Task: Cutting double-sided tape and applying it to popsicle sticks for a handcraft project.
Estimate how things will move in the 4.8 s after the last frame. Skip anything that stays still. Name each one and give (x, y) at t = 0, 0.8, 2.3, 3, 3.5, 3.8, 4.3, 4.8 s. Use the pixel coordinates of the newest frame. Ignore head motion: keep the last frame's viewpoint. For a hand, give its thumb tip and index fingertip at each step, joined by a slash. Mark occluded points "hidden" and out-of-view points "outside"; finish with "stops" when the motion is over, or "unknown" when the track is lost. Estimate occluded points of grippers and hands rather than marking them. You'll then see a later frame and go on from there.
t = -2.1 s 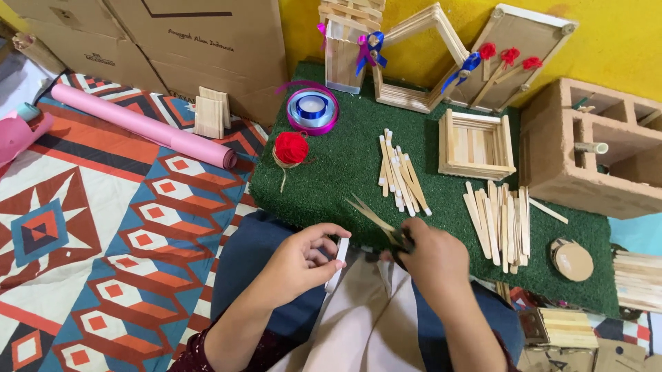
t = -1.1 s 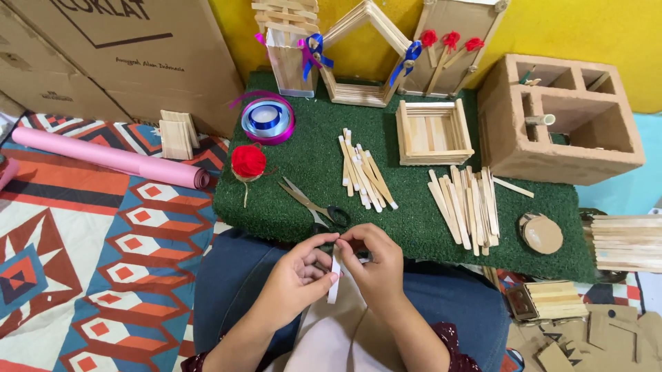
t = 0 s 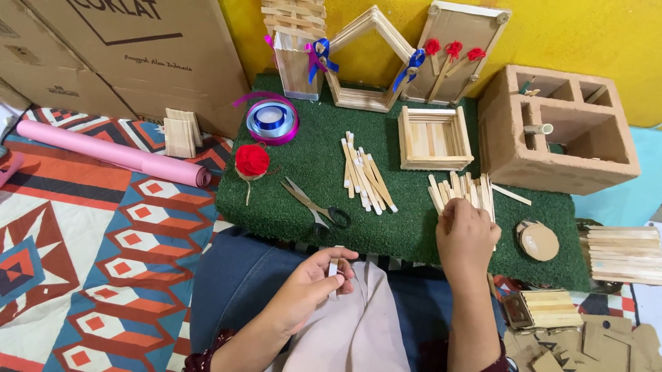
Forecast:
white double-sided tape roll: (334, 277) (336, 258) (340, 263) (340, 264) (326, 255) (320, 256) (324, 254) (310, 269)
wooden popsicle stick: (437, 203) (350, 254) (407, 227) (418, 213) stops
left hand: (340, 283)/(354, 257) (337, 251)/(352, 252) (347, 278)/(345, 231) (347, 286)/(347, 238) (341, 282)/(344, 238) (339, 280)/(341, 239) (334, 282)/(338, 246) (311, 270)/(314, 251)
right hand: (446, 219)/(450, 211) (393, 270)/(395, 271) (426, 248)/(429, 241) (365, 275)/(364, 254) (346, 280)/(348, 270) (341, 277)/(344, 266) (340, 270)/(340, 266) (327, 236)/(331, 210)

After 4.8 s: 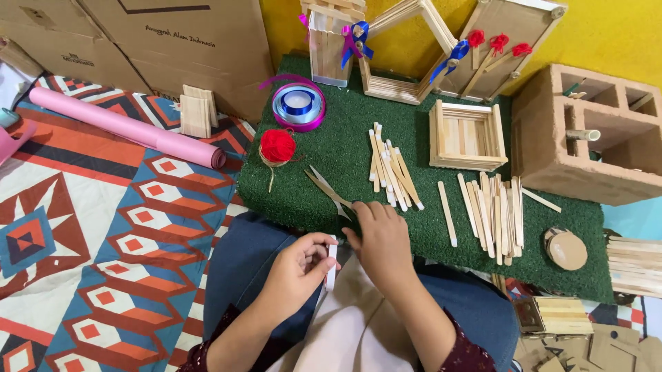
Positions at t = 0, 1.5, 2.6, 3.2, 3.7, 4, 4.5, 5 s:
black-handled scissors: (339, 200) (384, 285) (376, 281) (351, 201) stops
white double-sided tape roll: (331, 263) (346, 278) (342, 276) (324, 256) (344, 261) (360, 277) (366, 276) (364, 263)
wooden popsicle stick: (447, 213) (447, 213) (447, 213) (447, 213) (447, 213) (447, 213) (432, 213) (374, 293)
left hand: (332, 265)/(336, 245) (354, 284)/(365, 268) (340, 292)/(355, 274) (325, 260)/(325, 226) (341, 260)/(340, 221) (361, 281)/(343, 212) (377, 284)/(385, 248) (378, 282)/(387, 270)
right hand: (349, 230)/(355, 204) (381, 326)/(382, 289) (401, 308)/(384, 278) (364, 233)/(372, 210) (350, 225)/(350, 225) (371, 240)/(374, 237) (442, 236)/(453, 223) (407, 275)/(408, 268)

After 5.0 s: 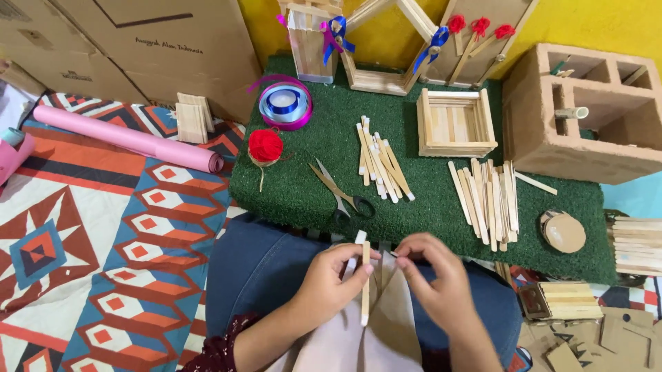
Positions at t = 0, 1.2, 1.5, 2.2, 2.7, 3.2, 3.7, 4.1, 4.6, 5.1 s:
black-handled scissors: (339, 193) (339, 193) (339, 193) (339, 193) (339, 193) (339, 192) (344, 198) (390, 202) (401, 251) (397, 255)
white double-sided tape roll: (354, 254) (360, 270) (360, 270) (347, 250) (355, 259) (342, 263) (334, 265) (328, 253) (344, 243) (349, 246)
wooden popsicle stick: (365, 283) (360, 303) (359, 303) (360, 270) (396, 167) stops
left hand: (368, 272)/(377, 260) (369, 290)/(365, 291) (370, 292)/(368, 294) (362, 264)/(372, 248) (355, 280)/(371, 248) (344, 289)/(353, 268) (335, 290)/(348, 262) (328, 275)/(335, 265) (341, 263)/(347, 233) (349, 262)/(353, 237)
right hand: (397, 264)/(399, 257) (383, 267)/(385, 262) (381, 270)/(389, 265) (362, 307)/(360, 305) (408, 192)/(412, 180) (340, 224)/(354, 200) (359, 225)/(363, 209) (398, 239)/(398, 204) (386, 289)/(408, 249) (385, 292)/(402, 253)

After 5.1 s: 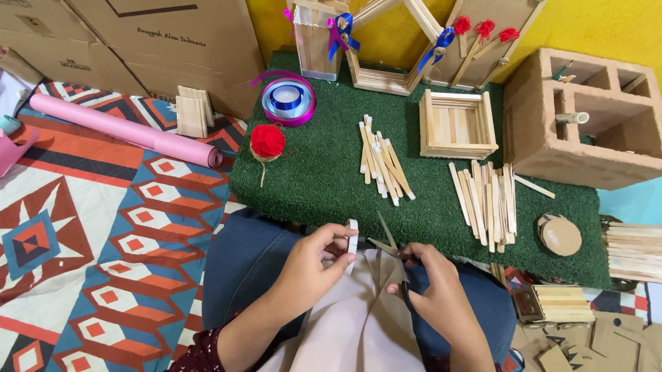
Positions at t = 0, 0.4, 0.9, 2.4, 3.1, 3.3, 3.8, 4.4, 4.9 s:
black-handled scissors: (398, 255) (394, 268) (391, 275) (349, 200) (334, 195) stops
white double-sided tape roll: (351, 245) (354, 259) (354, 269) (323, 260) (348, 262) (357, 272) (342, 268) (340, 246) (339, 253)
wooden popsicle stick: (459, 194) (459, 194) (459, 194) (459, 194) (459, 194) (459, 194) (461, 179) (368, 244) (358, 295)
left hand: (350, 261)/(355, 236) (350, 277)/(362, 254) (354, 285)/(367, 267) (322, 268)/(328, 236) (344, 263)/(344, 218) (355, 275)/(353, 222) (352, 272)/(368, 239) (369, 259)/(363, 226) (366, 279)/(375, 268)
right hand: (384, 291)/(403, 253) (395, 309)/(402, 269) (418, 304)/(400, 274) (356, 226)/(368, 212) (348, 229)/(352, 226) (362, 235)/(364, 231) (469, 198)/(476, 185) (370, 273)/(379, 269) (388, 267)/(389, 264)

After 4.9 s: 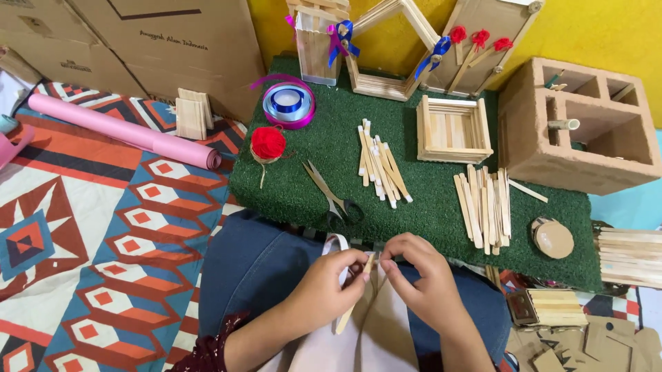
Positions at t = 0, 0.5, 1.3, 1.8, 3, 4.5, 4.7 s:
black-handled scissors: (331, 196) (331, 196) (331, 196) (331, 196) (331, 196) (368, 236) (383, 253)
white double-sided tape roll: (336, 253) (336, 257) (338, 256) (336, 248) (316, 241) (324, 235) (329, 240)
wooden popsicle stick: (355, 295) (351, 302) (364, 279) (361, 277) (437, 206) stops
left hand: (363, 279)/(371, 268) (365, 288)/(373, 278) (364, 285)/(375, 270) (364, 269)/(372, 251) (326, 264)/(324, 228) (327, 263)/(323, 214) (331, 262)/(334, 233)
right hand: (384, 267)/(385, 264) (380, 275)/(380, 269) (379, 271)/(388, 269) (363, 305)/(363, 296) (403, 236)/(402, 230) (387, 268)/(372, 235) (389, 286)/(377, 248)

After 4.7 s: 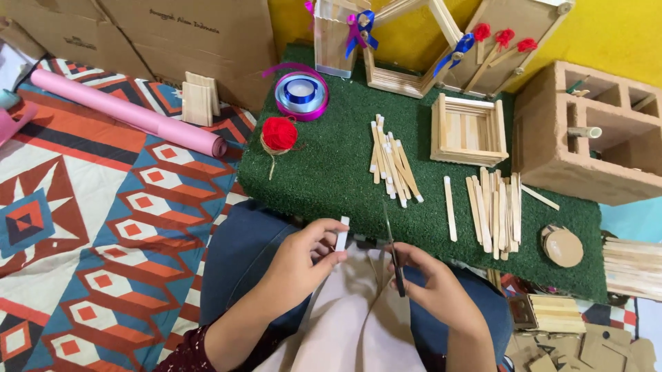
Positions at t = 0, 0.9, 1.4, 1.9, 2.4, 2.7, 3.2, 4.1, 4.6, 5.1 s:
black-handled scissors: (393, 253) (383, 268) (383, 269) (384, 272) (375, 261) (379, 202) (355, 190) stops
white double-sided tape roll: (340, 238) (349, 257) (346, 257) (346, 267) (334, 264) (319, 251) (337, 251) (353, 272) (355, 259) (345, 247)
wooden popsicle stick: (450, 209) (450, 209) (450, 209) (450, 209) (450, 209) (450, 209) (450, 209) (442, 209) (348, 251) (348, 257)
left hand: (342, 260)/(346, 231) (350, 273)/(363, 235) (349, 270)/(359, 256) (348, 278)/(361, 259) (332, 273)/(351, 252) (320, 251)/(324, 223) (330, 243)/(334, 219) (361, 271)/(375, 250) (362, 251)/(377, 241) (368, 259)/(378, 242)
right hand: (398, 286)/(386, 247) (398, 296)/(394, 269) (392, 299)/(393, 267) (397, 295)/(393, 272) (395, 290)/(384, 250) (381, 238)/(395, 208) (347, 223)/(346, 215) (457, 239)/(467, 226) (417, 258)/(417, 253) (388, 265)/(387, 264)

